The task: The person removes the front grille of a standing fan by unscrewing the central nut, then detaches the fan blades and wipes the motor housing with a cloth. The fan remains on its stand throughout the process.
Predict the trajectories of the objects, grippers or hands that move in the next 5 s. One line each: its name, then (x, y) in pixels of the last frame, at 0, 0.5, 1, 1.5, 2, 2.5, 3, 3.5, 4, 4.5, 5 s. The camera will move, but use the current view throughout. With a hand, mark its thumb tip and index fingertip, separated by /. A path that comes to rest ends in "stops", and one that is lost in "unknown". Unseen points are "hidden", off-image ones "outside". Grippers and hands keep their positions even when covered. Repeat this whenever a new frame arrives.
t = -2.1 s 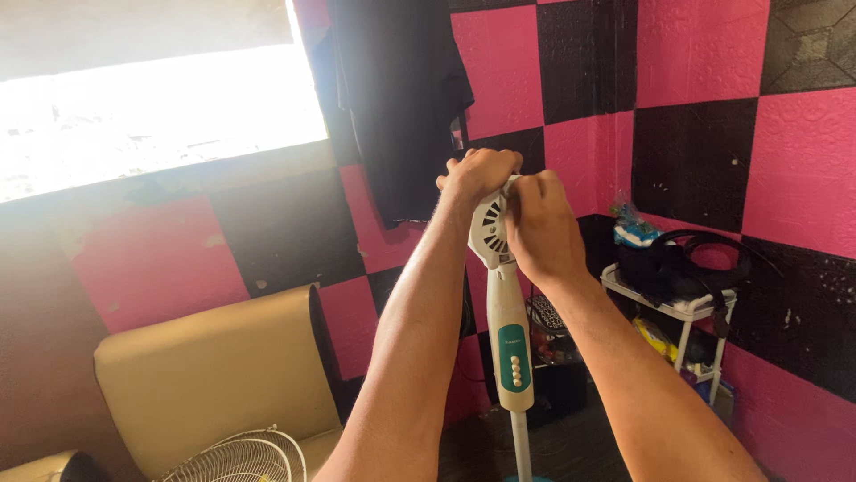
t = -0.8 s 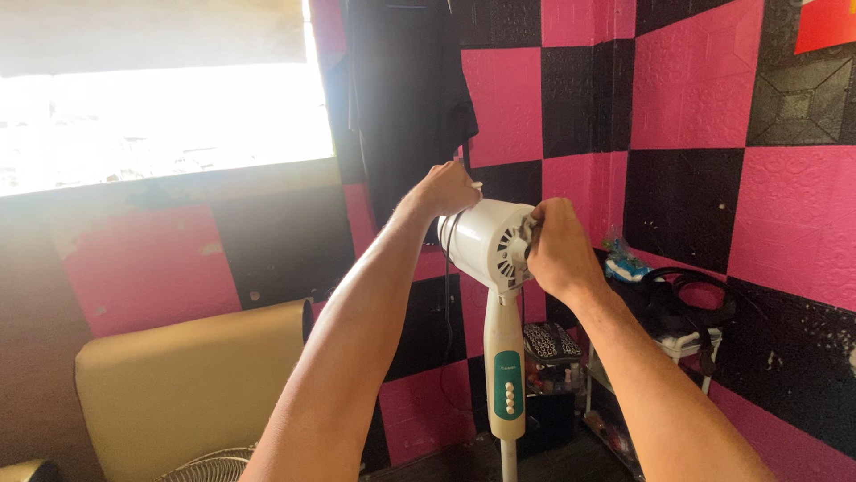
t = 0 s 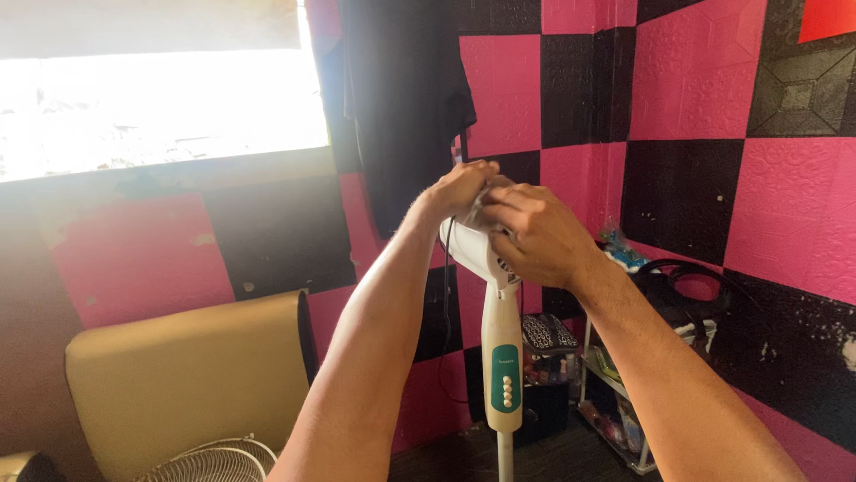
small whitish cloth: (484, 205) (513, 186) (521, 184) (518, 184) (501, 209) (528, 186) (494, 213) (522, 184) (498, 202) (532, 188) (496, 212)
white standing fan motor housing: (479, 246) (494, 229) (498, 228) (495, 229) (502, 231) (501, 231) (495, 236) (496, 233) (491, 237) (499, 233) (499, 233)
left hand: (504, 190)/(506, 184) (491, 170)/(505, 178) (490, 179)/(503, 178) stops
right hand: (495, 231)/(486, 216) (499, 226)/(522, 185) (510, 226)/(528, 185) (506, 227)/(524, 185) (500, 274)/(482, 235) (525, 199)/(534, 185) (504, 259)/(488, 225) (515, 208)/(530, 189) (500, 249)/(495, 208) (527, 191)/(536, 204) (494, 274)/(493, 236)

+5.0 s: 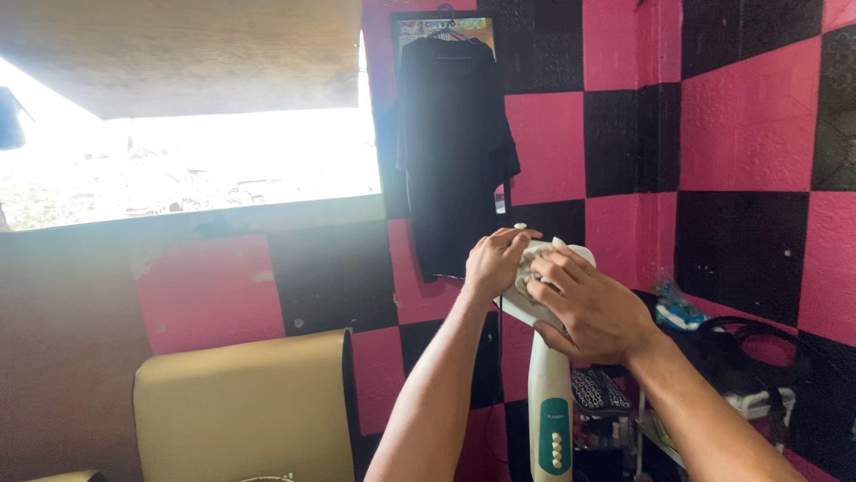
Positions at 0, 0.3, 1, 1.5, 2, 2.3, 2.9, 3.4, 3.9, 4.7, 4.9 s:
small whitish cloth: (535, 264) (539, 264) (559, 246) (542, 258) (563, 242) (543, 256) (536, 305) (572, 243) (558, 247) (533, 255) (527, 257)
right hand: (533, 326)/(532, 288) (542, 316)/(529, 277) (559, 260)/(563, 237) (539, 294)/(536, 255) (567, 249)/(568, 239) (541, 288)/(533, 265) (562, 362)/(546, 331) (576, 250)/(576, 243) (609, 253)/(584, 273) (538, 290)/(527, 274) (532, 281)/(527, 264)

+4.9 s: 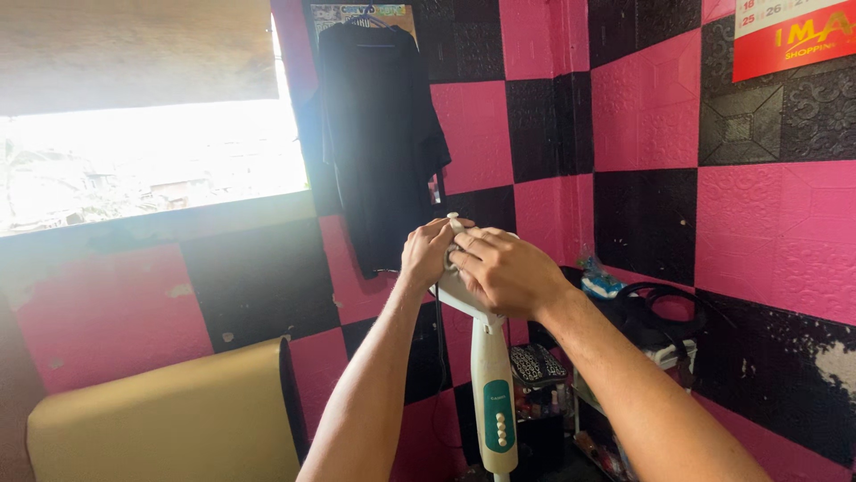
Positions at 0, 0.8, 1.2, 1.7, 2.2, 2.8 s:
small whitish cloth: (455, 244) (490, 232) (505, 227) (480, 230) (465, 238) (482, 226)
right hand: (461, 267)/(455, 251) (500, 223)/(503, 244) (501, 222)/(504, 232) (485, 240)/(484, 228) (469, 264)/(464, 242) (486, 236)/(486, 227)

